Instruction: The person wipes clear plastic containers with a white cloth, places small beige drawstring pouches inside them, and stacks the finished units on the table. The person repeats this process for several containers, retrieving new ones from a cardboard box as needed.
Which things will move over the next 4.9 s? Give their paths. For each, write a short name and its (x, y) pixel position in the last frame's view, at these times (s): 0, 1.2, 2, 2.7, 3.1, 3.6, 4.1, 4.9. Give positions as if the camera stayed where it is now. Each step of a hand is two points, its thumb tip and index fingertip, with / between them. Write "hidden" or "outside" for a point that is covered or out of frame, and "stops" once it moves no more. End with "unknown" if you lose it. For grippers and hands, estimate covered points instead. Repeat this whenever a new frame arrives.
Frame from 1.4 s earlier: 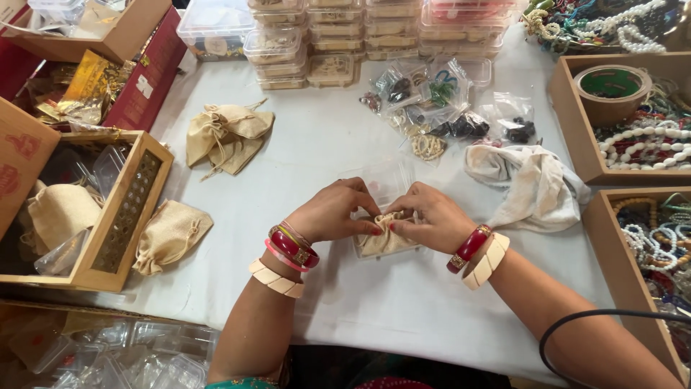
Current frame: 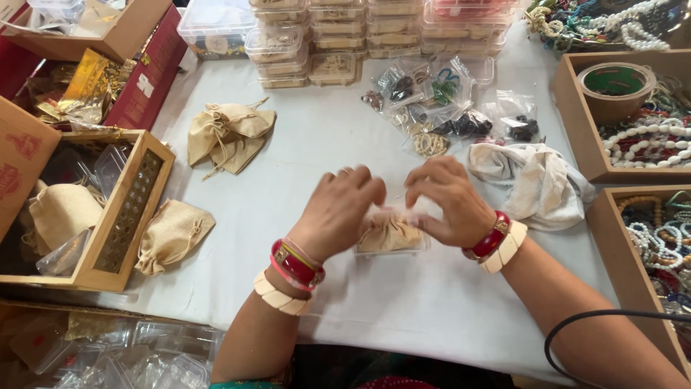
clear plastic container with red sticker: (391, 231) (392, 230) (396, 227) (394, 231) (392, 231) (392, 232) (382, 233) (341, 54)
beige drawstring pouch: (390, 233) (382, 236) (394, 229) (395, 234) (392, 234) (392, 236) (379, 234) (342, 56)
left hand: (375, 224)/(376, 198) (382, 216)/(380, 206) (383, 240)/(383, 219) (376, 261)/(376, 222) (363, 264)/(374, 223) (365, 254)/(375, 220) (333, 145)/(319, 137) (335, 148)/(325, 140)
right hand: (411, 220)/(414, 204) (425, 249)/(397, 235) (418, 275)/(388, 235) (420, 257)/(408, 227) (410, 260)/(412, 231) (408, 257)/(404, 222) (399, 266)/(380, 192) (354, 77)/(356, 35)

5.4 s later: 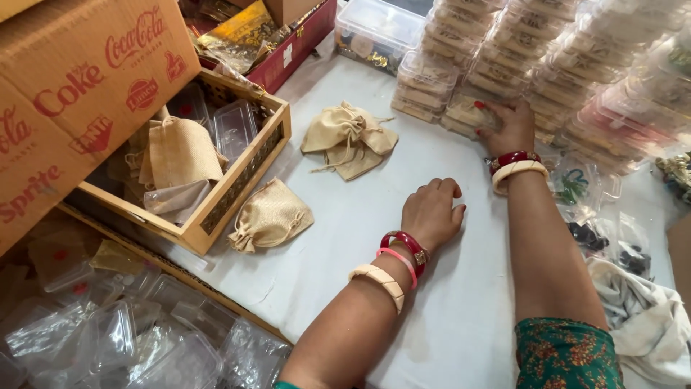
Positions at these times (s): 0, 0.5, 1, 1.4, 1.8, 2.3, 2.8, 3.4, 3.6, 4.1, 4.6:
clear plastic container with red sticker: hidden hidden hidden hidden hidden hidden hidden (210, 348) (223, 381) (488, 324) (517, 267)
left hand: (461, 208)/(454, 195) (459, 197)/(455, 186) (402, 163)/(401, 161) (342, 196)/(337, 196) (192, 351)/(164, 342) (208, 378)/(198, 338) (220, 362)/(232, 342) (216, 376)/(208, 340) (220, 387)/(204, 364) (471, 333)/(486, 309) (507, 283)/(502, 222)
right hand: (477, 131)/(487, 101) (487, 203)/(488, 183) (492, 316)/(493, 318) (490, 307)/(498, 314) (470, 303)/(478, 306) (470, 302)/(475, 302) (468, 304)/(471, 302) (487, 312)/(485, 305) (490, 312)/(487, 302) (525, 339)/(551, 310) (547, 301)/(560, 297)

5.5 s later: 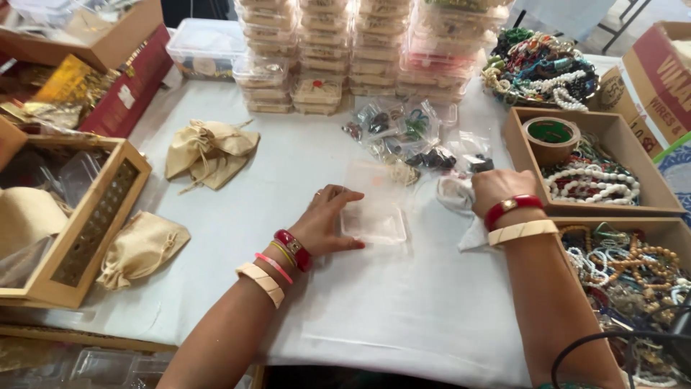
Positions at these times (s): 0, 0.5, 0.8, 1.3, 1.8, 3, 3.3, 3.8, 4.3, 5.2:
clear plastic container with red sticker: (375, 216) (365, 226) (360, 222) (364, 224) (366, 214) (368, 236) (369, 238) (367, 233) (357, 221) (357, 209)
white cloth: (464, 205) (411, 231) (409, 213) (417, 213) (425, 215) (410, 205) (400, 205) (412, 220) (438, 191) (392, 208)
left hand: (361, 247)/(362, 195) (367, 253)/(368, 185) (356, 253)/(361, 182) (358, 261)/(367, 184) (357, 251)/(359, 177) (351, 264)/(345, 182) (349, 265)/(348, 182) (346, 263)/(346, 180) (340, 241)/(344, 204) (352, 237)/(350, 177)
right hand: (483, 196)/(480, 193) (379, 212)/(377, 199) (359, 256)/(348, 234) (351, 271)/(350, 239) (383, 251)/(375, 226) (363, 223)/(356, 193) (381, 227)/(359, 210) (411, 219)/(395, 215) (458, 171)/(440, 158) (381, 188)/(384, 178)

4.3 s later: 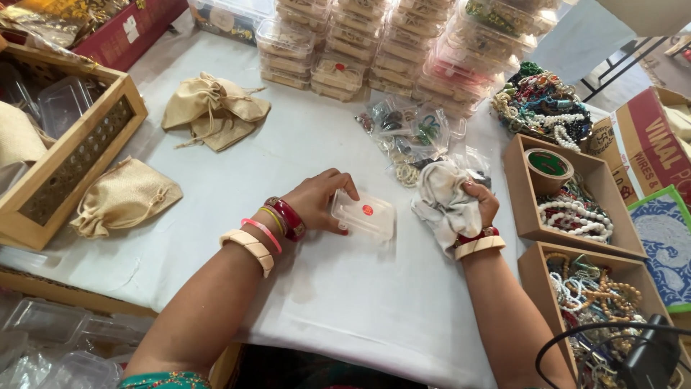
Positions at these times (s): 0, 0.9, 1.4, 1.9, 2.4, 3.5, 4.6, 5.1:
clear plastic container with red sticker: (364, 216) (352, 198) (354, 204) (374, 197) (392, 208) (377, 183) (375, 197) (377, 226)
white cloth: (447, 201) (400, 209) (388, 196) (397, 196) (460, 177) (482, 195) stops
left hand: (344, 233)/(354, 197) (356, 231)/(364, 170) (350, 174)/(369, 179) (366, 191)/(393, 207) (383, 212)/(393, 214) (365, 218)/(365, 171) (369, 236)/(368, 186) (341, 178)/(326, 137)
right hand: (468, 185)/(452, 170) (391, 187)/(392, 179) (378, 208)/(382, 193) (404, 194)/(392, 179) (482, 157)/(481, 150) (391, 216)/(399, 177) (376, 235)/(378, 191) (379, 235)/(378, 191)

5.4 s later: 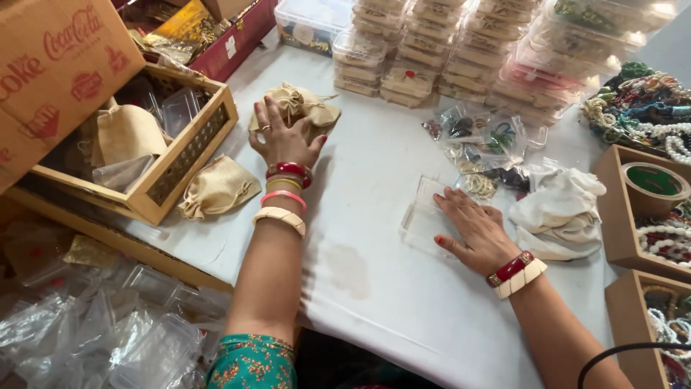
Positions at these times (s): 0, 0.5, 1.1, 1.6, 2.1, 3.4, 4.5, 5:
beige drawstring pouch: (281, 108) (361, 116) (443, 207) (441, 208) (430, 213) (437, 197) (439, 218) (435, 212)
left hand: (323, 138)/(308, 119) (365, 125)/(351, 101) (436, 204)/(440, 183) (437, 213)/(440, 190) (424, 179)/(415, 177) (428, 204)/(436, 182) (426, 214)/(439, 200) (423, 201)/(428, 193)
right hand: (438, 238)/(440, 196) (451, 218)/(453, 187) (457, 219)/(462, 210) (471, 214)/(462, 206) (480, 203)/(474, 211) (452, 222)/(463, 187) (464, 217)/(462, 213) (460, 216)/(454, 211)

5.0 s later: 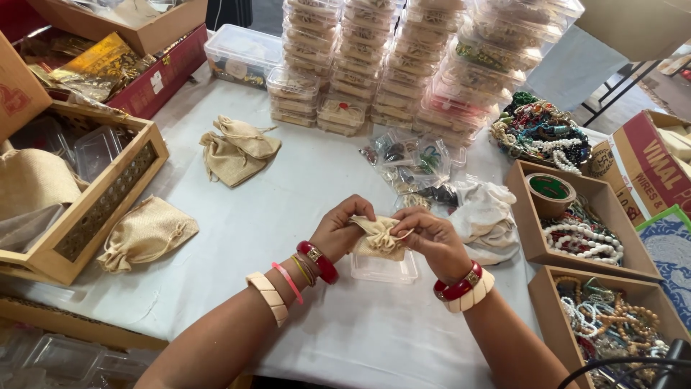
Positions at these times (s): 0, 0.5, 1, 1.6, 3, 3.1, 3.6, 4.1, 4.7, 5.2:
beige drawstring pouch: (380, 237) (379, 233) (380, 229) (383, 238) (391, 260) (388, 259) (380, 261) (405, 265) stops
left hand: (368, 226)/(372, 219) (360, 220)/(372, 214) (374, 226)/(369, 208) (375, 235)/(371, 204) (374, 263)/(375, 259) (373, 260)/(372, 257) (359, 220)/(336, 185) (350, 206)/(350, 192) (351, 282)/(346, 256) (363, 258)/(360, 252)
right hand: (403, 238)/(397, 234) (392, 246)/(395, 206) (393, 239)/(397, 208) (386, 253)/(385, 220) (393, 270)/(390, 250) (390, 269)/(391, 253) (386, 267)/(393, 250) (427, 235)/(438, 228) (429, 249)/(429, 241) (432, 248)/(426, 243)

